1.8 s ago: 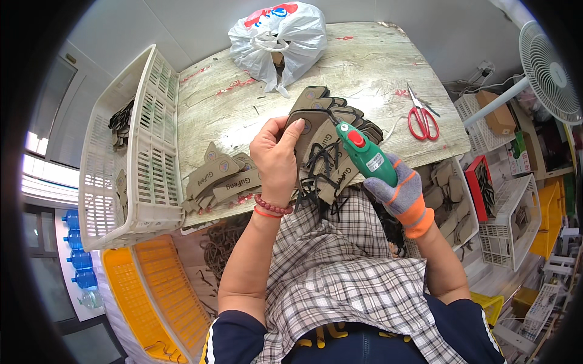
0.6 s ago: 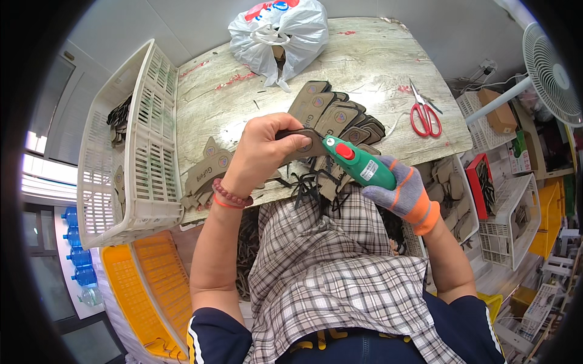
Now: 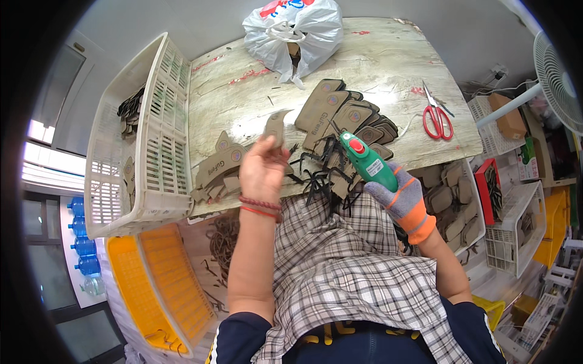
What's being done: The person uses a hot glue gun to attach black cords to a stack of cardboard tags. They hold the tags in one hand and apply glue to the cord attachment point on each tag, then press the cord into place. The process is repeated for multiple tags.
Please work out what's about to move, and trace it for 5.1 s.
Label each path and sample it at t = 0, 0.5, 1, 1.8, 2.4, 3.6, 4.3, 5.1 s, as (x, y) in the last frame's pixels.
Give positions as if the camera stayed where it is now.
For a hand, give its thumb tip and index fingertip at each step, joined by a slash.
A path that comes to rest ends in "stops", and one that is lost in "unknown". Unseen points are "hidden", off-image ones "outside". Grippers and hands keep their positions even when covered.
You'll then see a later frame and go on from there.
green handheld electric tool: (368, 162) (364, 169) (362, 165) (387, 157) (381, 150) (369, 149) (375, 156) (373, 164)
tan GuFeng tag: (275, 130) (294, 127) (307, 133) (251, 175) stops
tan GuFeng tag: (319, 104) (319, 104) (319, 104) (330, 103) (320, 106) (343, 150) (316, 137) (310, 137)
left hand: (268, 139)/(268, 136) (313, 134)/(302, 123) (323, 147)/(316, 134) (328, 104)/(320, 96) (318, 108)/(309, 104) (333, 136)/(330, 135) (308, 125)/(310, 123) (313, 132)/(310, 131)
right hand: (366, 187)/(376, 168) (363, 190)/(371, 178) (363, 192)/(371, 173) (383, 178)/(391, 170) (376, 169)/(384, 164) (363, 175)/(375, 159) (373, 185)/(381, 162) (376, 195)/(381, 166)

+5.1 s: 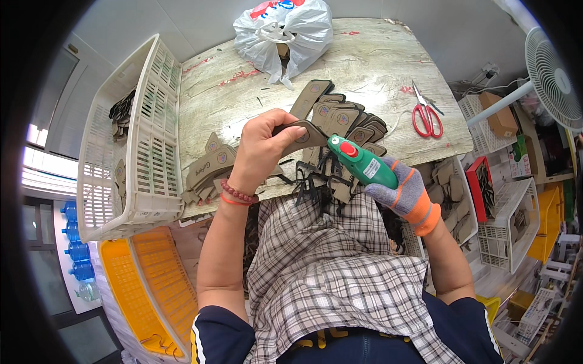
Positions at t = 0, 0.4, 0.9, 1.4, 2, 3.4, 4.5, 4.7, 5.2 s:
green handheld electric tool: (363, 163) (361, 156) (369, 160) (359, 168) (350, 164) (351, 146) (358, 148) (362, 152) (365, 158)
tan GuFeng tag: (299, 136) (304, 144) (260, 116) (286, 130) (289, 132) (212, 169) stops
tan GuFeng tag: (309, 97) (309, 97) (309, 97) (309, 97) (309, 97) (281, 96) (328, 156) (310, 144) (305, 134)
left hand: (301, 131)/(299, 130) (309, 138)/(309, 137) (243, 110)/(238, 107) (300, 138)/(294, 131) (310, 144)/(299, 132) (270, 90)/(270, 91) (315, 131)/(315, 133) (308, 128)/(307, 127) (302, 126)/(302, 126)
right hand: (366, 193)/(371, 165) (365, 185)/(367, 164) (369, 186)/(376, 166) (356, 192)/(367, 176) (348, 187)/(359, 172) (348, 167)/(359, 156) (353, 174)/(363, 160) (359, 178)/(368, 160) (365, 185)/(373, 162)

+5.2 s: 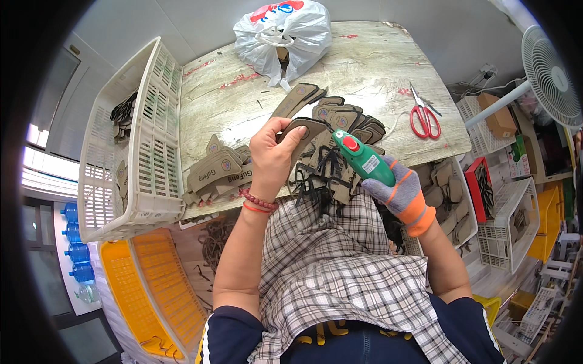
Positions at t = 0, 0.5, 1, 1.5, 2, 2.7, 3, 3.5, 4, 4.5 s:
green handheld electric tool: (363, 158) (360, 166) (362, 158) (348, 175) (348, 170) (347, 171) (347, 169) (342, 162) (363, 159) (359, 145)
tan GuFeng tag: (303, 135) (300, 144) (260, 128) (276, 144) (284, 138) (278, 138) (280, 139) (279, 146) (218, 173) (218, 173)
tan GuFeng tag: (293, 101) (293, 101) (293, 101) (293, 101) (293, 101) (293, 101) (293, 101) (293, 101) (293, 101) (283, 76)
left hand: (301, 128)/(301, 128) (304, 141)/(303, 139) (252, 106)/(250, 103) (290, 146)/(286, 141) (304, 145)/(299, 137) (299, 136)/(292, 134) (303, 136)/(299, 134) (309, 144)/(305, 141) (272, 123)/(272, 120) (283, 84)/(278, 81)
right hand: (363, 185)/(371, 163) (364, 195)/(369, 166) (362, 184)/(368, 164) (346, 197)/(356, 183) (346, 194)/(356, 179) (343, 193)/(356, 178) (344, 190)/(355, 176) (340, 186)/(352, 172) (360, 178)/(368, 169) (356, 164)/(365, 156)

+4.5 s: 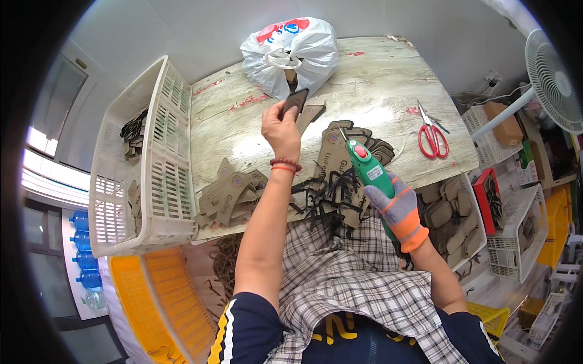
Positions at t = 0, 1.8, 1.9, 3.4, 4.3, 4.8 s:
green handheld electric tool: (369, 169) (377, 179) (378, 180) (368, 191) (361, 192) (352, 189)
tan GuFeng tag: (293, 105) (324, 164) (323, 164) (297, 169) (305, 158) (302, 163)
left hand: (293, 108)/(288, 105) (317, 153)/(319, 151) (318, 153)/(319, 152) (292, 171)/(290, 168) (322, 170)/(312, 162) (319, 179)/(310, 172)
right hand: (366, 190)/(374, 180) (375, 207)/(382, 185) (376, 208)/(383, 185) (367, 215)/(375, 198) (358, 216)/(369, 201) (351, 214)/(363, 196)

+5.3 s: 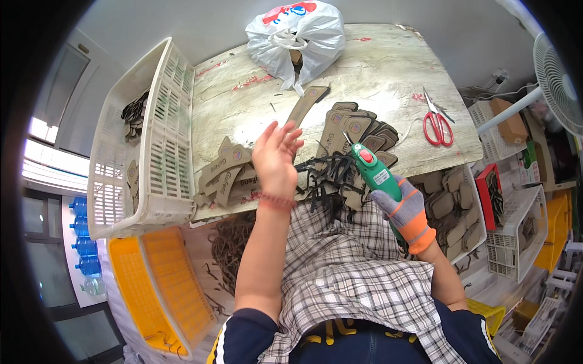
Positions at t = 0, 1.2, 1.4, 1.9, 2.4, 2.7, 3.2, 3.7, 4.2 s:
green handheld electric tool: (375, 173) (348, 162) (351, 161) (356, 157) (362, 163) (364, 165) (366, 173) stops
tan GuFeng tag: (306, 105) (301, 134) (305, 132) (326, 160) (303, 162) (301, 155) (300, 149) (305, 148) (307, 149)
left hand: (279, 125)/(281, 121) (284, 121)/(282, 119) (293, 123)/(292, 122) (314, 140)/(313, 139) (302, 137)/(302, 135) (304, 138)/(303, 137) (300, 141)/(298, 138) (304, 140)/(302, 137) (308, 142)/(306, 139)
right hand: (371, 194)/(380, 180) (344, 188)/(358, 168) (346, 187)/(359, 169) (352, 185)/(365, 165) (358, 191)/(370, 171) (361, 193)/(370, 173) (368, 201)/(374, 178) (370, 203)/(377, 179) (370, 204)/(378, 181)

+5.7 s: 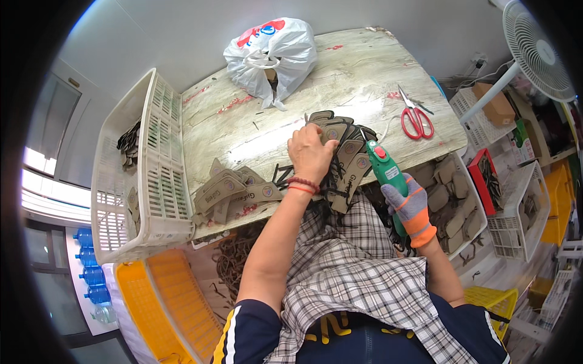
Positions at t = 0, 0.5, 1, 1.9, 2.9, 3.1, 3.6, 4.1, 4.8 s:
green handheld electric tool: (386, 169) (358, 160) (354, 161) (361, 165) (354, 170) (360, 162) (353, 178) (349, 176) (375, 170)
tan GuFeng tag: (327, 136) (301, 133) (317, 134) (308, 153) (310, 162) (270, 147) (295, 150) (290, 146) (211, 197)
left hand: (329, 142)/(318, 134) (290, 118)/(290, 117) (307, 129)/(304, 129) (304, 145)/(305, 143) (315, 159)/(314, 159) (270, 129)/(267, 125) (296, 155)/(293, 148) (305, 154)/(297, 148) (299, 136)/(290, 130)
right hand: (383, 188)/(388, 184) (354, 183)/(364, 171) (350, 184)/(359, 173) (360, 190)/(368, 172) (357, 195)/(362, 174) (360, 186)/(366, 170) (352, 200)/(361, 185) (345, 199)/(357, 186) (373, 189)/(380, 183)

